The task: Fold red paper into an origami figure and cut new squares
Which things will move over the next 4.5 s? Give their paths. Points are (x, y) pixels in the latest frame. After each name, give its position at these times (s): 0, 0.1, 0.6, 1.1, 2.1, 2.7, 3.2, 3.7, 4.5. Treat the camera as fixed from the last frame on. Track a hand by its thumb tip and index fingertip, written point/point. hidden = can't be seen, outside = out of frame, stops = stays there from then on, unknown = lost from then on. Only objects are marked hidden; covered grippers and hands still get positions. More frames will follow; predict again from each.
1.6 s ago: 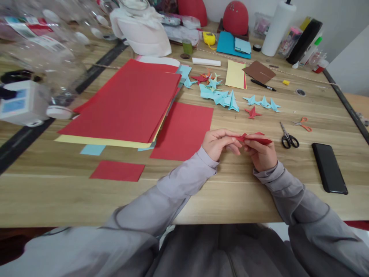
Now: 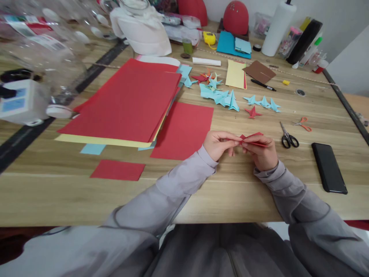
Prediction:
folded red origami paper: (249, 139) (249, 139) (250, 141) (247, 145) (244, 141) (246, 141) (246, 143) stops
left hand: (244, 142)/(242, 141) (244, 143)/(242, 141) (247, 144)/(241, 146) (245, 154)/(238, 149) (238, 146)/(235, 147) (245, 144)/(239, 138) (245, 144)/(238, 139) (243, 142)/(239, 143) (246, 145)/(237, 139)
right hand: (242, 145)/(244, 142) (241, 145)/(245, 143) (240, 147)/(244, 144) (241, 148)/(244, 147) (237, 151)/(245, 130) (238, 147)/(244, 132) (241, 145)/(243, 137) (257, 129)/(241, 136) (239, 146)/(242, 139)

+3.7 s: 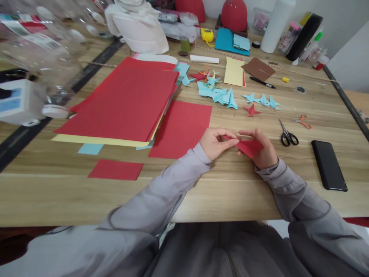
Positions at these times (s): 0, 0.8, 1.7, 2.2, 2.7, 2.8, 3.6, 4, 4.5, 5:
folded red origami paper: (246, 145) (244, 143) (243, 141) (244, 142) (250, 137) (249, 136) (248, 142) (245, 140) (245, 143) (246, 143)
left hand: (242, 141)/(238, 141) (245, 144)/(236, 137) (241, 144)/(240, 136) (241, 145)/(240, 138) (240, 141)/(236, 138) (239, 137)/(233, 136) (243, 149)/(242, 134) (242, 141)/(233, 140) (245, 142)/(238, 141) (244, 143)/(236, 141)
right hand: (256, 127)/(240, 134) (238, 144)/(241, 137) (248, 132)/(246, 129) (247, 133)/(247, 129) (272, 122)/(243, 134) (272, 125)/(243, 130) (242, 140)/(244, 137) (258, 139)/(242, 136) (239, 143)/(241, 143) (239, 144)/(240, 145)

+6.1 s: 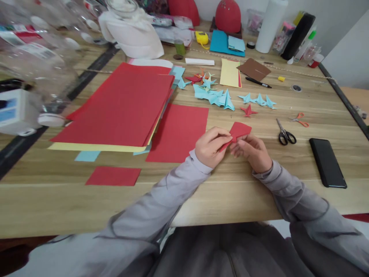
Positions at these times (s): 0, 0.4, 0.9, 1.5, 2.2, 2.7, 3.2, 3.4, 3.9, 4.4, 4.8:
folded red origami paper: (238, 132) (240, 137) (231, 136) (228, 138) (229, 143) (233, 137) (240, 133) (239, 134) (239, 137) (244, 139) (243, 139)
left hand: (229, 141)/(235, 142) (236, 138)/(233, 127) (239, 141)/(232, 138) (239, 140)/(234, 140) (231, 128)/(227, 142) (233, 129)/(228, 138) (234, 145)/(244, 140) (239, 147)/(245, 145) (231, 132)/(227, 137) (233, 133)/(227, 134) (223, 125)/(223, 127)
right hand: (238, 141)/(237, 142) (238, 143)/(242, 146) (232, 149)/(237, 146) (231, 150)/(236, 150) (231, 150)/(235, 154) (234, 145)/(236, 147) (240, 138)/(245, 146) (240, 136)/(245, 150) (238, 141)/(246, 133) (237, 143)/(242, 146) (238, 143)/(244, 145)

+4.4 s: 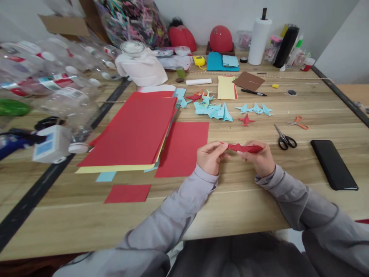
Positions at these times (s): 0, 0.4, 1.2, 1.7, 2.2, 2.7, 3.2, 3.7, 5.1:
left hand: (230, 144)/(225, 145) (221, 138)/(222, 139) (237, 154)/(236, 153) (239, 155)/(238, 152) (239, 155)/(235, 154) (238, 154)/(234, 153) (238, 155)/(236, 152) (240, 155)/(236, 153) (237, 151)/(236, 148)
right hand: (236, 153)/(242, 154) (237, 152)/(243, 154) (235, 157)/(248, 128) (235, 154)/(239, 154) (236, 154)/(237, 154) (236, 154)/(236, 150) (236, 155)/(236, 152) (236, 155)/(237, 151) (238, 153)/(239, 148)

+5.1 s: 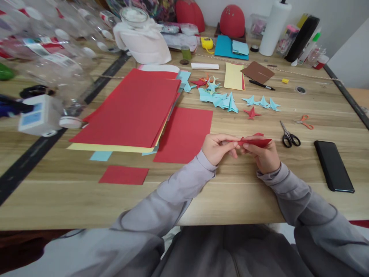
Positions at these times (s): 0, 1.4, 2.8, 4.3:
left hand: (243, 143)/(241, 141) (236, 141)/(239, 138) (231, 136)/(236, 132) (243, 144)/(236, 143)
right hand: (243, 146)/(244, 140) (245, 144)/(246, 139) (246, 143)/(249, 139) (255, 136)/(258, 119)

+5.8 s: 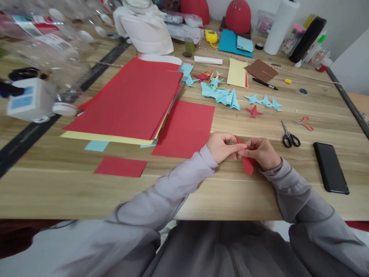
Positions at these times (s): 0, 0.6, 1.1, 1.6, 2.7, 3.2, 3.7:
left hand: (252, 147)/(240, 150) (249, 141)/(238, 151) (250, 139)/(238, 149) (244, 136)/(240, 136) (242, 141)/(238, 138) (239, 140)/(238, 138) (249, 142)/(239, 145)
right hand: (238, 155)/(242, 152) (238, 153)/(241, 152) (238, 153)/(242, 153) (241, 146)/(239, 152) (240, 150)/(241, 154) stops

